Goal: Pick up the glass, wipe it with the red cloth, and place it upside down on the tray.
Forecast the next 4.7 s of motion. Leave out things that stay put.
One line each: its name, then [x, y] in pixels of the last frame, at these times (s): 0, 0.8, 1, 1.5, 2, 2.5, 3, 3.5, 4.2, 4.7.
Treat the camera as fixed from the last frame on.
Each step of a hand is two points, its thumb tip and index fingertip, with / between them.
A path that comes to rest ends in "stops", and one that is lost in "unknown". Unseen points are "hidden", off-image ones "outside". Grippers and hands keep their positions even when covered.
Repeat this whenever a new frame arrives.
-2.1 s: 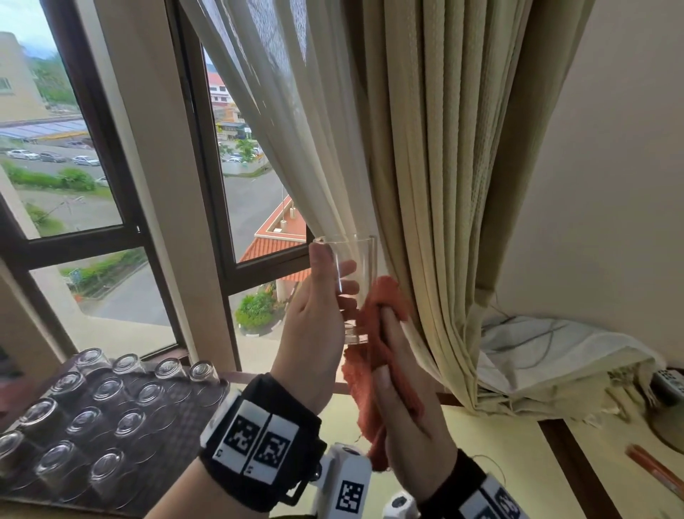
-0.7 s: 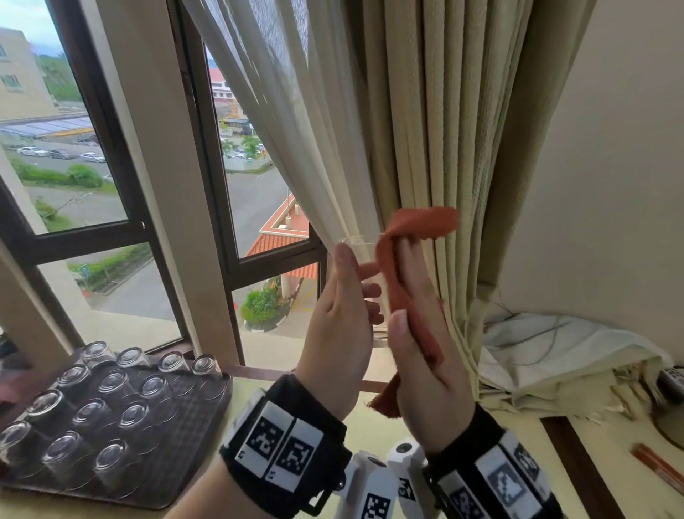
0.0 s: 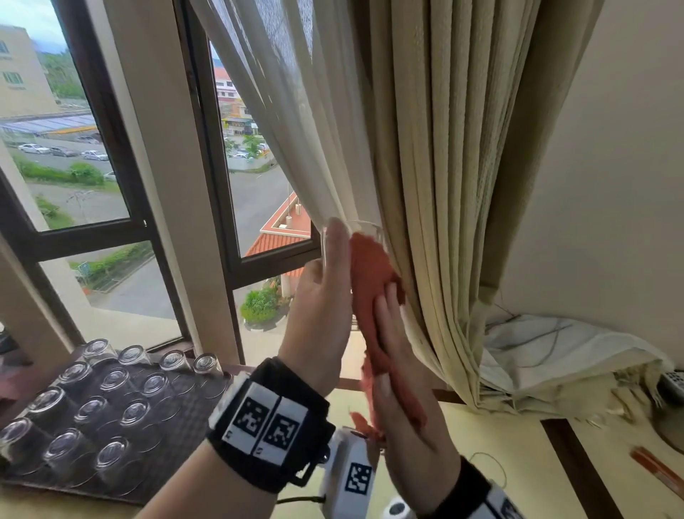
clear drinking glass: [353, 273] [363, 301] [363, 298] [373, 302] [381, 302] [368, 316] [364, 309] [345, 286] [360, 309] [348, 291]
red cloth: [376, 316] [387, 339] [394, 289] [406, 309] [404, 319] [401, 354] [382, 373] [369, 369] [386, 349] [372, 385]
left hand: [345, 221]/[366, 251] [334, 254]/[376, 276] [333, 247]/[378, 270] [344, 243]/[385, 270] [366, 256]/[395, 283] [338, 266]/[385, 284] [335, 256]/[377, 275] [383, 237]/[337, 262] [335, 259]/[385, 297] [367, 248]/[368, 255]
right hand: [379, 367]/[385, 298] [391, 331]/[386, 283] [392, 322]/[394, 260] [406, 320]/[404, 262] [416, 304]/[400, 268] [404, 337]/[403, 284] [398, 346]/[390, 299] [383, 370]/[383, 309] [395, 330]/[394, 281] [388, 373]/[379, 329]

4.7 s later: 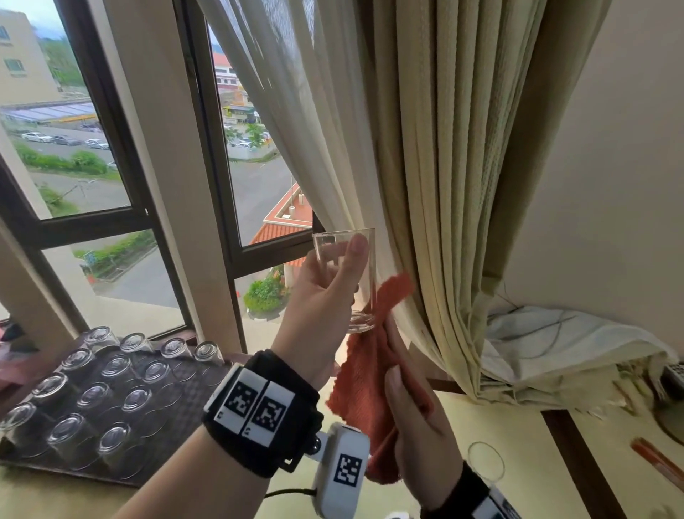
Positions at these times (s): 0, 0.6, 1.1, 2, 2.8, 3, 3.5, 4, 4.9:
clear drinking glass: [346, 279] [383, 299] [372, 345] [372, 323] [391, 334] [401, 363] [362, 310] [372, 310] [335, 302]
red cloth: [370, 375] [405, 365] [410, 382] [400, 360] [419, 359] [428, 342] [415, 350] [368, 351] [351, 373]
left hand: [365, 234]/[367, 243] [419, 332]/[385, 271] [389, 355]/[358, 308] [377, 307]/[343, 289] [409, 339]/[382, 330] [425, 363]/[405, 368] [364, 286]/[388, 317] [380, 306]/[381, 326] [337, 289]/[352, 308]
right hand: [386, 362]/[378, 318] [443, 312]/[387, 299] [411, 309]/[385, 325] [430, 304]/[384, 303] [437, 313]/[417, 308] [425, 313]/[419, 305] [410, 347]/[410, 327] [346, 414]/[331, 316] [303, 416]/[300, 377]

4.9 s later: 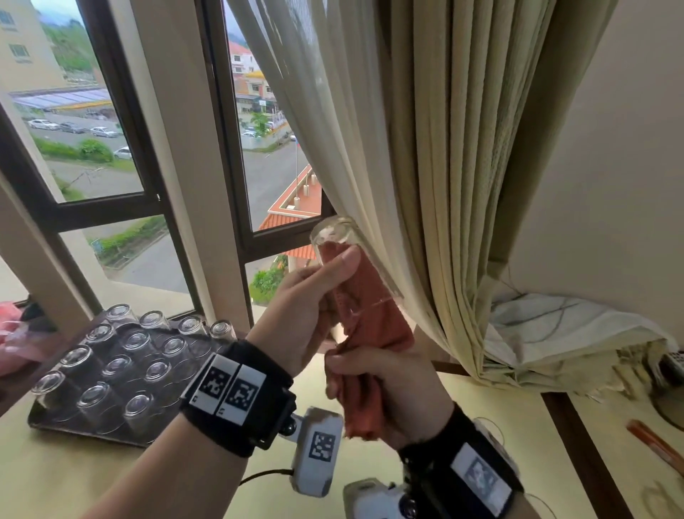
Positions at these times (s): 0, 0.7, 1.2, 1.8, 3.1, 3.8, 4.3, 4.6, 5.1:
clear drinking glass: [355, 270] [367, 284] [394, 299] [399, 310] [240, 318] [198, 359] [207, 363] [211, 358] [214, 362]
red cloth: [370, 332] [395, 316] [391, 344] [381, 340] [319, 371] [296, 421] [323, 420] [339, 417] [443, 440]
left hand: [357, 257]/[370, 276] [364, 278]/[372, 289] [384, 280]/[384, 285] [397, 285]/[389, 286] [232, 305]/[215, 284] [216, 356]/[196, 339] [222, 363]/[205, 346] [226, 358]/[206, 341] [334, 378]/[321, 359]
right hand: [326, 368]/[324, 334] [376, 292]/[373, 285] [381, 347]/[357, 304] [385, 368]/[370, 326] [305, 370]/[306, 358] [292, 424]/[283, 415] [316, 421]/[312, 414] [332, 416]/[329, 409] [444, 437]/[446, 420]

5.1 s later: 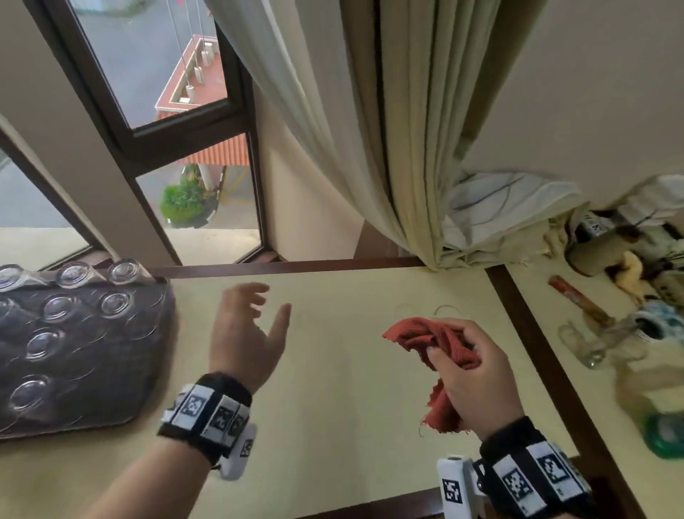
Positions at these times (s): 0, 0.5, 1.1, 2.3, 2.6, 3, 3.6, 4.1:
red cloth: [434, 351] [583, 373] [592, 294] [603, 158] [539, 178] [573, 140] [513, 179] [482, 186]
clear drinking glass: [446, 318] [446, 318] [480, 289] [474, 147] [443, 124] [473, 128] [444, 126] [412, 120]
left hand: [297, 308]/[276, 289] [463, 345]/[444, 299] [501, 271]/[454, 259] [473, 36]/[515, 74] outside/[465, 43] outside/[508, 55] outside/[482, 52] outside/[436, 38]
right hand: [433, 346]/[437, 330] [575, 373]/[577, 356] [579, 290]/[588, 272] [623, 115]/outside [502, 257]/[529, 127] [531, 220]/[563, 73] [496, 235]/[499, 132] [477, 246]/[466, 146]

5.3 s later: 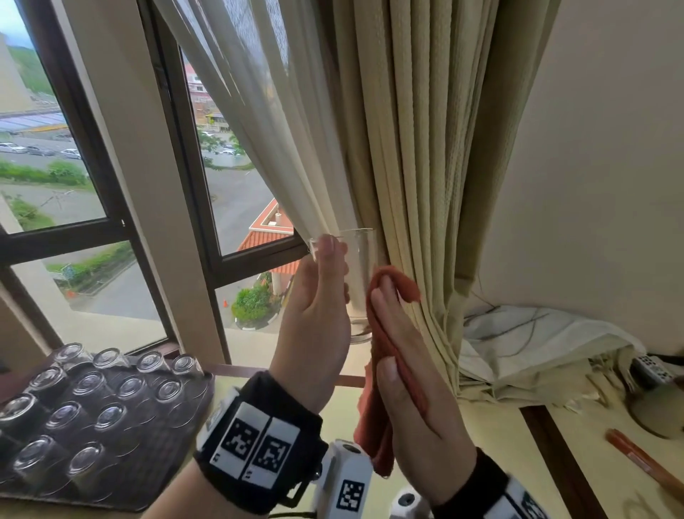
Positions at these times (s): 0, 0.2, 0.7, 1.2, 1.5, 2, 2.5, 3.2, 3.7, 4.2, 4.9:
red cloth: [381, 364] [394, 327] [372, 354] [371, 352] [389, 305] [393, 305] [385, 326] [388, 301] [391, 314] [379, 355] [388, 323]
clear drinking glass: [345, 284] [362, 302] [346, 280] [342, 285] [354, 300] [353, 298] [358, 285] [356, 294] [357, 296] [357, 282] [365, 299]
left hand: [324, 238]/[358, 244] [342, 252]/[384, 263] [351, 231]/[340, 265] [301, 241]/[358, 253] [322, 245]/[377, 259] [323, 246]/[381, 261] [361, 238]/[363, 260] [332, 244]/[379, 255] [329, 250]/[383, 264] [377, 236]/[350, 253] [333, 248]/[384, 262]
right hand: [385, 352]/[380, 288] [410, 296]/[403, 244] [372, 343]/[367, 282] [369, 356]/[373, 291] [389, 301]/[395, 237] [397, 299]/[404, 235] [396, 291]/[402, 235] [390, 292]/[400, 232] [399, 295]/[407, 236] [400, 310]/[399, 254] [404, 291]/[407, 238]

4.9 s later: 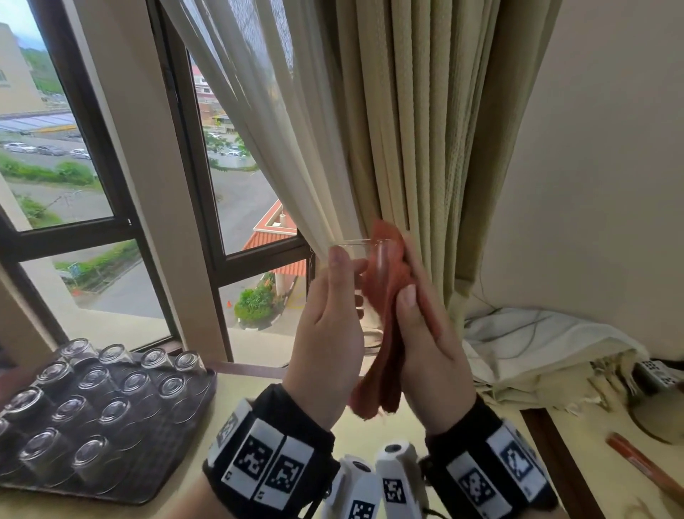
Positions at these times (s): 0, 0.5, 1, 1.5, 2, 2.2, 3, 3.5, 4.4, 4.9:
red cloth: [386, 319] [375, 354] [367, 360] [368, 349] [363, 346] [377, 335] [368, 323] [362, 317] [402, 379] [430, 373]
clear drinking glass: [363, 295] [355, 297] [346, 285] [341, 281] [335, 278] [353, 295] [342, 284] [336, 294] [390, 294] [386, 337]
left hand: [332, 244]/[382, 260] [320, 245]/[369, 261] [372, 242]/[340, 256] [302, 231]/[361, 256] [298, 231]/[358, 253] [320, 245]/[374, 268] [296, 235]/[365, 260] [299, 248]/[369, 273] [428, 285]/[389, 263] [420, 379]/[401, 311]
right hand: [402, 288]/[405, 236] [396, 312]/[398, 262] [382, 344]/[386, 282] [372, 364]/[373, 299] [366, 352]/[371, 290] [392, 302]/[398, 250] [372, 330]/[375, 265] [362, 331]/[367, 262] [439, 325]/[419, 298] [417, 307]/[395, 316]

